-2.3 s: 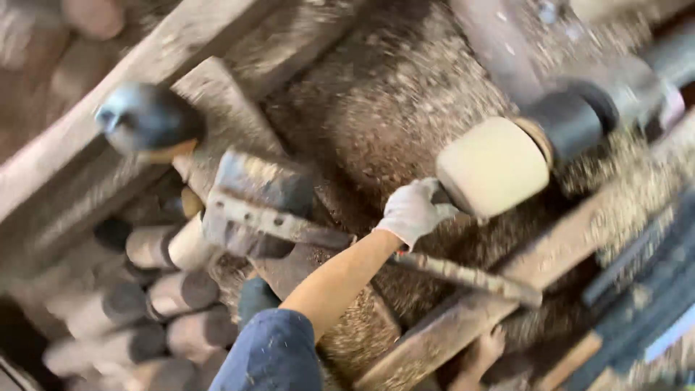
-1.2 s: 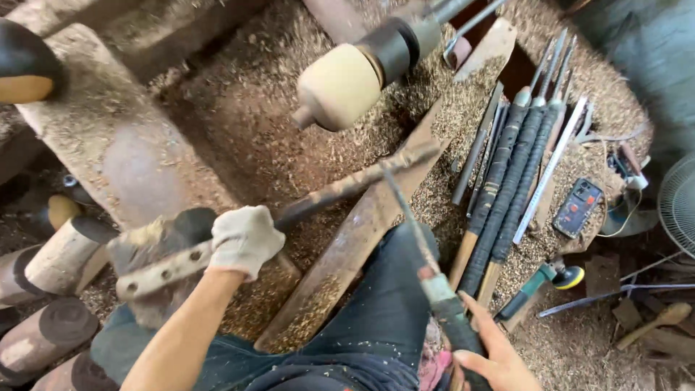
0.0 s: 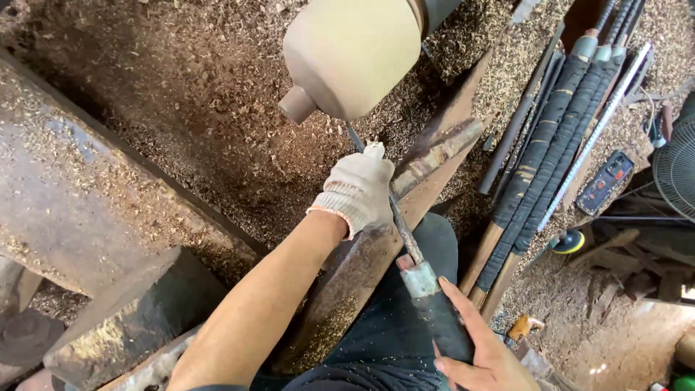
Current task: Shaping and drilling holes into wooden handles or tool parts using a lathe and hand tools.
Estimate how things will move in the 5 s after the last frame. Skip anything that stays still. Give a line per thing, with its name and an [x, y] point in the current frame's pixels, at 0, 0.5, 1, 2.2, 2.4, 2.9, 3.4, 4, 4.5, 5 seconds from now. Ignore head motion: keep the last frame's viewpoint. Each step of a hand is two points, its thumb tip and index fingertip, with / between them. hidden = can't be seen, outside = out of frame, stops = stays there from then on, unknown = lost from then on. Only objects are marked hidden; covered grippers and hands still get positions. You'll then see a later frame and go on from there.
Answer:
long turning chisel with black wrapped handle: [420, 282] [427, 282] [431, 277] [434, 275] [437, 272] [432, 277] [420, 283] [433, 271] [440, 264] [438, 266]
left hand: [381, 209]/[375, 193] [381, 204]/[375, 189] [382, 211]/[375, 192] [385, 207]/[376, 188] [382, 207]/[373, 185] [383, 207]/[375, 187] [386, 205]/[378, 188] [384, 206]/[377, 186] [384, 211]/[376, 191] [388, 222]/[377, 190]
right hand: [439, 368]/[444, 291] [448, 361]/[445, 282] [461, 360]/[449, 278] [462, 354]/[452, 270] [468, 345]/[454, 265] [458, 357]/[452, 276] [437, 371]/[446, 289] [464, 355]/[457, 274] [483, 333]/[456, 260] [474, 339]/[458, 262]

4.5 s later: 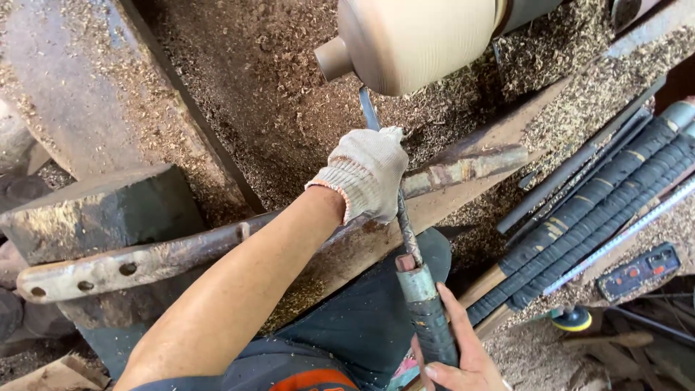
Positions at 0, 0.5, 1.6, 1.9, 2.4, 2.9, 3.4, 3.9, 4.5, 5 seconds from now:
long turning chisel with black wrapped handle: [416, 285] [412, 285] [405, 287] [408, 270] [406, 299] [370, 293] [385, 292] [397, 289] [397, 280] [403, 277]
left hand: [377, 206]/[377, 182] [377, 219]/[379, 182] [384, 209]/[382, 178] [379, 216]/[371, 183] [373, 193]/[385, 174] [366, 200]/[372, 178] [370, 204]/[372, 177] [369, 193]/[371, 172] [370, 198]/[371, 172] [372, 200]/[370, 171]
right hand: [432, 373]/[436, 288] [419, 374]/[437, 290] [403, 376]/[430, 295] [425, 369]/[435, 281] outside/[432, 311] [345, 389]/[393, 307] [377, 384]/[412, 302] [405, 385]/[422, 294] [411, 378]/[425, 290] [424, 366]/[423, 278]

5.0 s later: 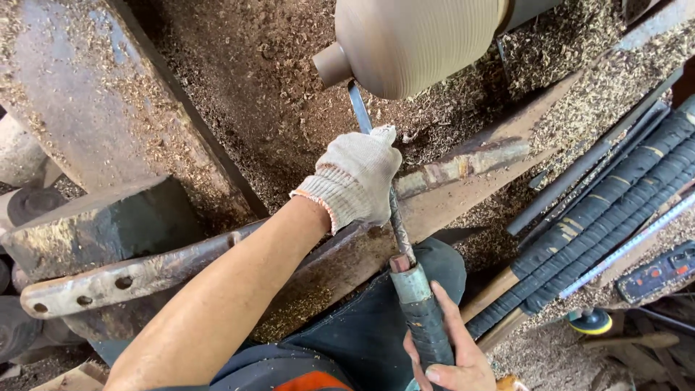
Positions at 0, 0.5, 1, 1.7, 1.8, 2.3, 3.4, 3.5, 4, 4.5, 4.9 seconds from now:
metal tool rest bar with holes on a wooden block: [255, 234] [255, 234] [255, 234] [255, 234] [250, 234] [279, 230] stops
long turning chisel with black wrapped handle: [410, 285] [406, 288] [396, 288] [392, 307] [414, 317] [454, 295] [449, 293] [448, 293] [433, 296] [434, 296] [450, 290]
left hand: [377, 207]/[374, 178] [370, 213]/[373, 179] [375, 204]/[381, 176] [380, 195]/[402, 153] [396, 194]/[419, 155] [418, 207]/[410, 186] [418, 206]/[413, 185] [418, 207]/[413, 185] [414, 204]/[414, 186] [418, 205]/[416, 185] [420, 210]/[412, 184]
right hand: [434, 376]/[432, 284] [422, 385]/[432, 294] outside/[427, 301] outside/[427, 325] outside/[445, 342] outside/[480, 306] [456, 383]/[463, 308] [455, 382]/[463, 308] [429, 390]/[448, 321] [430, 387]/[449, 316] [462, 379]/[469, 310]

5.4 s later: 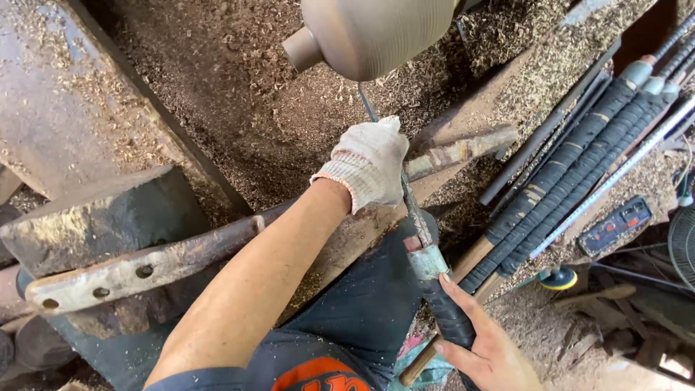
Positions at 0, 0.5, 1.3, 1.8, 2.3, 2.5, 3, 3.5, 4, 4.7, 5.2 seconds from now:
long turning chisel with black wrapped handle: [427, 263] [412, 266] [428, 262] [439, 256] [419, 264] [412, 265] [408, 264] [388, 267] [403, 265] [410, 261] [400, 266]
left hand: [391, 186]/[386, 165] [392, 190]/[390, 165] [392, 194]/[388, 167] [390, 201]/[382, 168] [389, 191]/[387, 166] [390, 192]/[390, 165] [397, 148]/[393, 142] [370, 190]/[370, 169] [370, 192]/[367, 173] stops
right hand: [438, 346]/[440, 280] [410, 350]/[424, 291] [440, 346]/[447, 285] [461, 337]/[460, 274] [423, 350]/[433, 289] [411, 352]/[426, 291] [400, 352]/[418, 284] [379, 361]/[400, 290] [411, 354]/[421, 281] [430, 345]/[430, 273] [406, 356]/[419, 283]

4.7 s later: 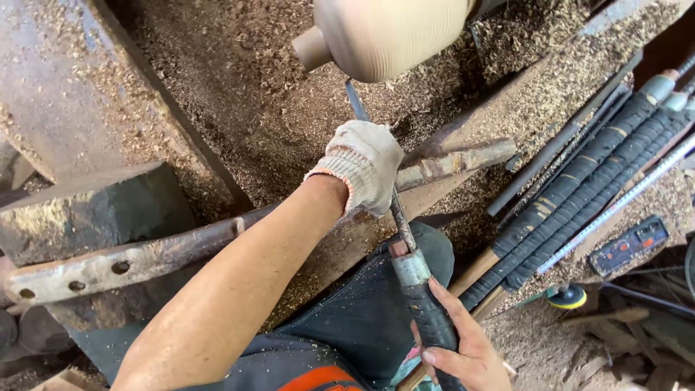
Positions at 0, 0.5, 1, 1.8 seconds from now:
long turning chisel with black wrapped handle: [410, 268] [399, 273] [391, 270] [417, 264]
right hand: [427, 357]/[431, 282] [401, 367]/[419, 292] [379, 366]/[404, 296] [435, 354]/[439, 281]

